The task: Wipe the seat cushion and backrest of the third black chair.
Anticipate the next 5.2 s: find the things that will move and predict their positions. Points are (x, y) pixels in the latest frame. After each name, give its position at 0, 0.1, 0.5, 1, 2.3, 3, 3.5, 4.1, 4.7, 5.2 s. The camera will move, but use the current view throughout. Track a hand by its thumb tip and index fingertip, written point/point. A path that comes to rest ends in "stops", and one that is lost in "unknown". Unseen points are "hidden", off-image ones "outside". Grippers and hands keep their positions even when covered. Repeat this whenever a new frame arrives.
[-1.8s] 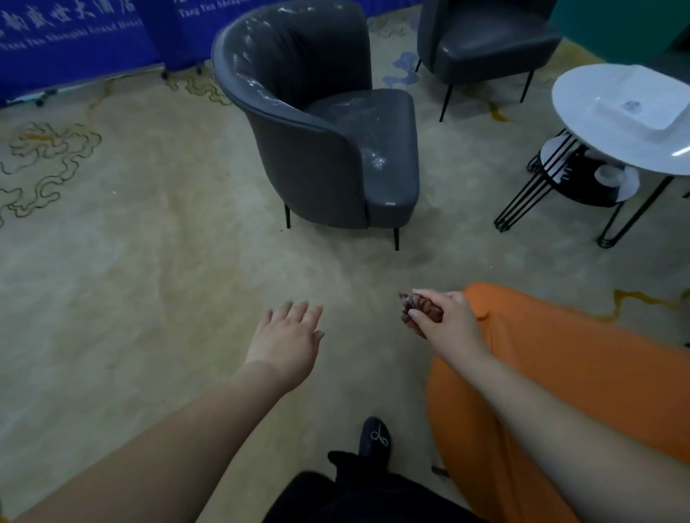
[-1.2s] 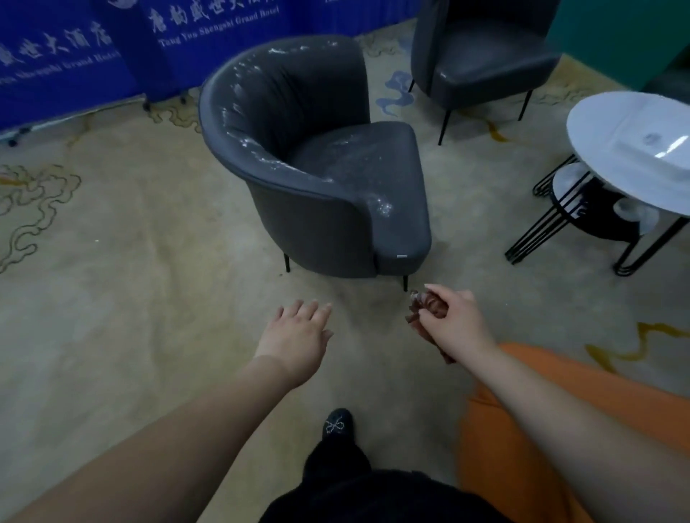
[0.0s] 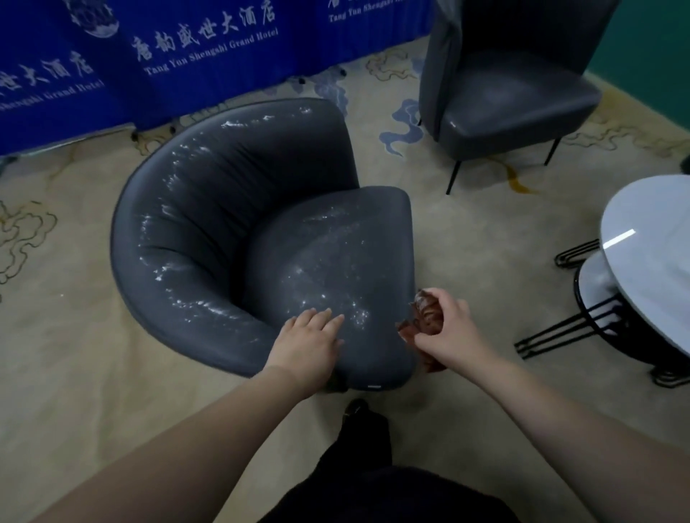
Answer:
reddish-brown cleaning cloth: (424, 321) (426, 303) (425, 260) (434, 210) (340, 215) (330, 283) (331, 292) (340, 299) (316, 313) (319, 337)
left hand: (339, 336)/(340, 309) (341, 316)/(342, 292) (348, 278)/(344, 258) (382, 257)/(364, 250) (344, 271)/(328, 283) (355, 329)/(334, 338) (355, 338)/(340, 348) (357, 338)/(340, 347) (364, 341)/(347, 352) (376, 342)/(360, 357)
right hand: (403, 332)/(421, 293) (407, 310)/(424, 275) (410, 252)/(414, 220) (438, 221)/(419, 192) (331, 210)/(316, 217) (340, 283)/(328, 276) (340, 294)/(323, 297) (350, 298)/(338, 305) (325, 316)/(312, 320) (327, 339)/(315, 346)

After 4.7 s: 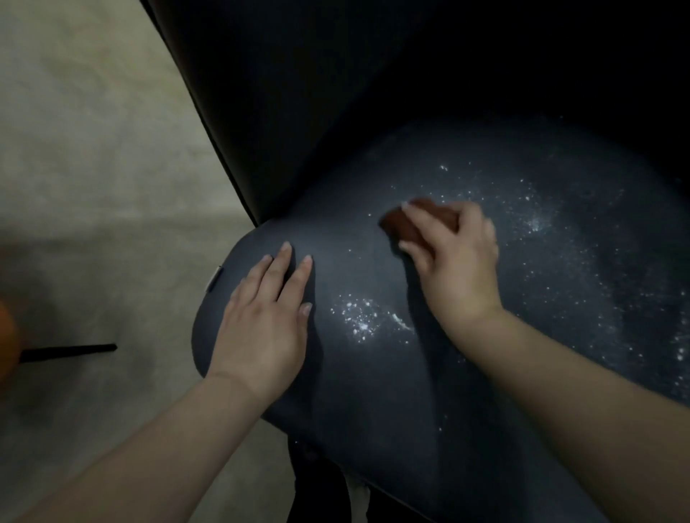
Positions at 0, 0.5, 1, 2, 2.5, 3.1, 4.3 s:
reddish-brown cleaning cloth: (413, 221) (355, 206) (341, 294) (406, 342) (369, 383) (482, 344) (505, 253)
left hand: (303, 301)/(301, 254) (292, 328)/(279, 278) (293, 338)/(281, 285) (299, 368)/(298, 316) (317, 362)/(319, 313) (351, 374)/(361, 327) (421, 282)/(370, 208)
right hand: (400, 240)/(400, 204) (343, 221)/(339, 187) (336, 323)/(323, 290) (391, 370)/(384, 335) (368, 404)/(353, 376) (482, 362)/(471, 331) (497, 271)/(492, 236)

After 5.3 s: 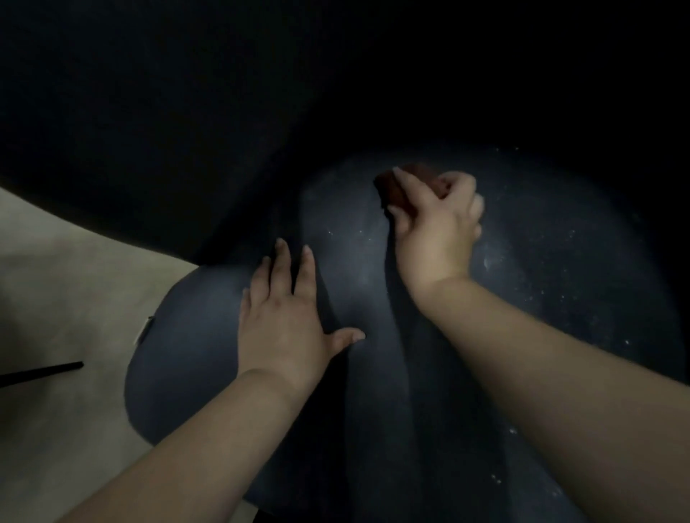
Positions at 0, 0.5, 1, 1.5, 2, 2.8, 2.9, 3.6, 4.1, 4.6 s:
reddish-brown cleaning cloth: (405, 187) (341, 220) (410, 145) (372, 142) (387, 193) (510, 208) (535, 182) (430, 134) (533, 169) (564, 255)
left hand: (365, 325)/(301, 236) (336, 321)/(259, 248) (344, 319)/(280, 233) (341, 316)/(279, 233) (367, 304)/(327, 224) (435, 229)/(408, 151) (435, 231)/(408, 153) (437, 222)/(415, 143) (443, 241)/(433, 181) (479, 217)/(482, 175)
right hand: (394, 203)/(395, 163) (334, 245)/(322, 207) (392, 159)/(401, 124) (357, 148)/(363, 121) (382, 219)/(370, 181) (499, 229)/(507, 190) (530, 196)/(553, 155) (424, 145)/(425, 117) (525, 190)/(537, 156) (555, 282)/(569, 245)

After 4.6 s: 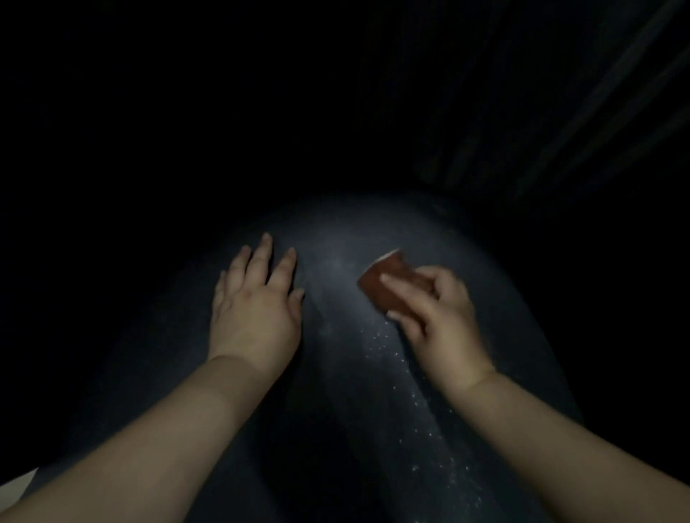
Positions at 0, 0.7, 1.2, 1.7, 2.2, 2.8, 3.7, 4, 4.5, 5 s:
reddish-brown cleaning cloth: (388, 281) (438, 206) (396, 203) (347, 239) (329, 303) (382, 412) (463, 370) (475, 393) (489, 421) (525, 414)
left hand: (297, 284)/(287, 242) (306, 280)/(298, 238) (302, 283)/(298, 239) (256, 321)/(248, 275) (274, 356)/(265, 307) (336, 364)/(334, 316) (385, 354)/(386, 308) (392, 359)/(390, 311) (391, 364)/(394, 317) (386, 376)/(395, 329)
right hand: (393, 309)/(386, 272) (440, 215)/(453, 191) (394, 220)/(392, 189) (348, 262)/(338, 227) (340, 327)/(318, 298) (401, 430)/(369, 408) (475, 405)/(464, 372) (468, 432)/(467, 395) (485, 461)/(485, 421) (518, 453)/(532, 416)

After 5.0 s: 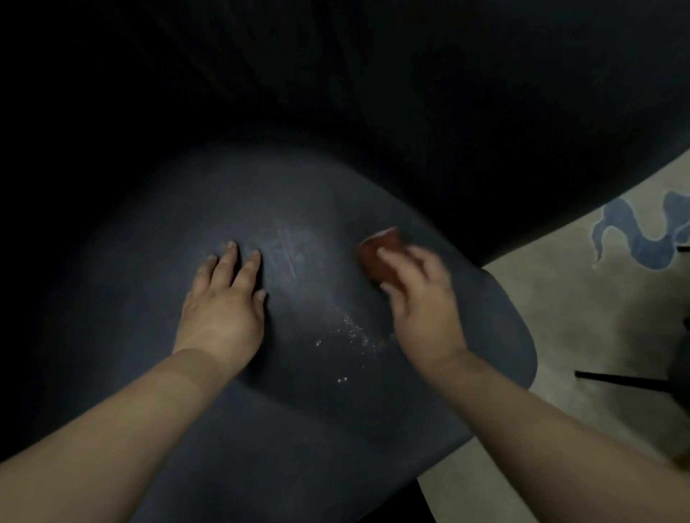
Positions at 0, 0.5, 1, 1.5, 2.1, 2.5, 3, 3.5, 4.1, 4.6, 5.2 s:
reddish-brown cleaning cloth: (381, 253) (428, 295) (365, 312) (318, 313) (277, 377) (196, 365) (230, 438) (220, 469) (152, 334) (195, 319) (308, 419)
left hand: (260, 288)/(252, 249) (257, 296)/(251, 256) (253, 323)/(250, 278) (257, 334)/(250, 287) (225, 397)/(210, 348) (176, 414)/(161, 370) (170, 441)/(158, 397) (147, 461)/(138, 412) (89, 494)/(73, 446) (73, 522)/(48, 475) (168, 490)/(153, 436)
right hand: (391, 286)/(385, 252) (418, 317)/(429, 284) (341, 335)/(353, 297) (311, 342)/(310, 308) (287, 403)/(262, 382) (207, 393)/(184, 368) (241, 460)/(213, 441) (240, 489)/(207, 472) (161, 350)/(136, 317) (204, 337)/(180, 313) (310, 448)/(291, 418)

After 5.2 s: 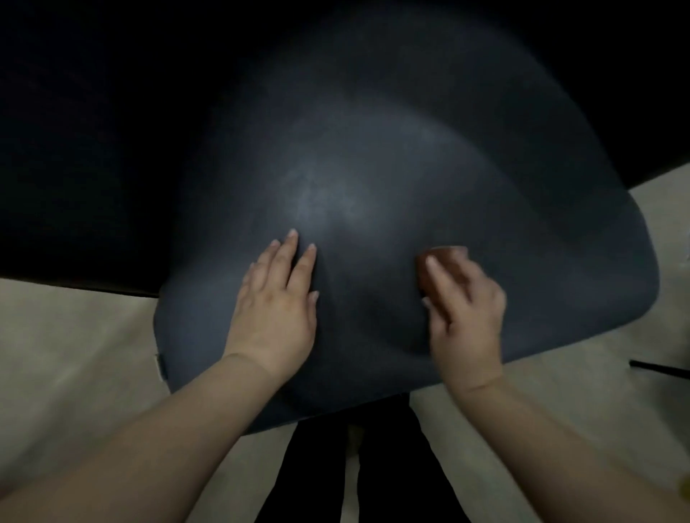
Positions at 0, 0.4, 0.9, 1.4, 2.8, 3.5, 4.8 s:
reddish-brown cleaning cloth: (441, 271) (473, 298) (430, 333) (511, 268) hidden hidden outside
left hand: (313, 288)/(306, 241) (332, 305)/(333, 259) (307, 304)/(304, 260) (310, 306)/(303, 238) unknown
right hand: (432, 301)/(428, 263) (469, 325)/(472, 286) (450, 360)/(423, 327) (489, 284)/(501, 225) unknown

